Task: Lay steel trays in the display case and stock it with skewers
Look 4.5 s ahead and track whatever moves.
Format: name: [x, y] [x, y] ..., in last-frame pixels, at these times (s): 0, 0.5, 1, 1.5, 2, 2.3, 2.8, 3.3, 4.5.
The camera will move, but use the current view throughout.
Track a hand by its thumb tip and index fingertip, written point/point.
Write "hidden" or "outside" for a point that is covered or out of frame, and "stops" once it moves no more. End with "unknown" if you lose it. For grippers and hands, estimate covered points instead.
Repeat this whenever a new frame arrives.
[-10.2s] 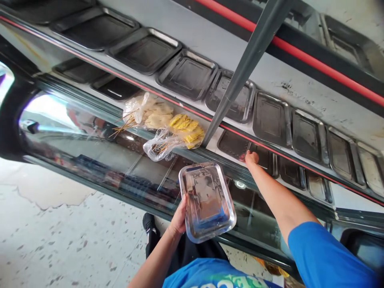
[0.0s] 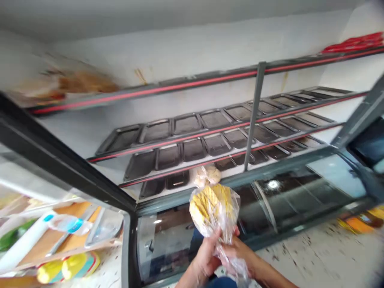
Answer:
bunch of yellow skewers: [212, 208] [180, 196] [144, 183] [144, 187] [141, 182] [147, 179] [200, 196] [217, 192] [190, 169]
clear plastic bag: [217, 222] [190, 207] [163, 190] [171, 180] [168, 173] [174, 172] [220, 200] [237, 199] [203, 182]

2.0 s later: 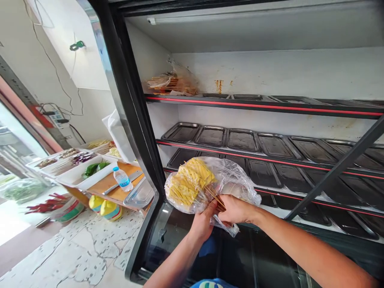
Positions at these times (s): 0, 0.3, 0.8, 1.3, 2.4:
bunch of yellow skewers: [191, 182] [196, 181] [233, 224] [254, 231] [238, 191]
clear plastic bag: [219, 187] [224, 188] [259, 246] [284, 261] [249, 214]
left hand: [219, 202]/[219, 199] [221, 202]/[223, 200] [250, 258]/[258, 257] [261, 264]/[264, 282] [238, 245]/[243, 241]
right hand: [223, 218]/[219, 214] [221, 223]/[216, 212] [241, 260]/[245, 272] unknown

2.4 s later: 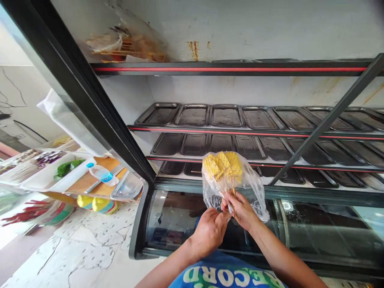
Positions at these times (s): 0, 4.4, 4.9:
bunch of yellow skewers: [223, 168] [230, 55] [230, 55]
clear plastic bag: [234, 188] [191, 210] [175, 217]
left hand: [225, 217]/[230, 212] [161, 216]/[162, 215] unknown
right hand: [226, 192]/[225, 200] [194, 206]/[196, 213] [195, 232]/[193, 233]

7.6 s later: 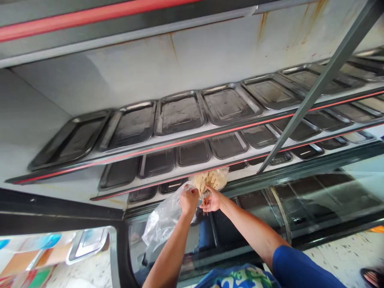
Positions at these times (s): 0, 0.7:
clear plastic bag: [166, 220] [176, 221]

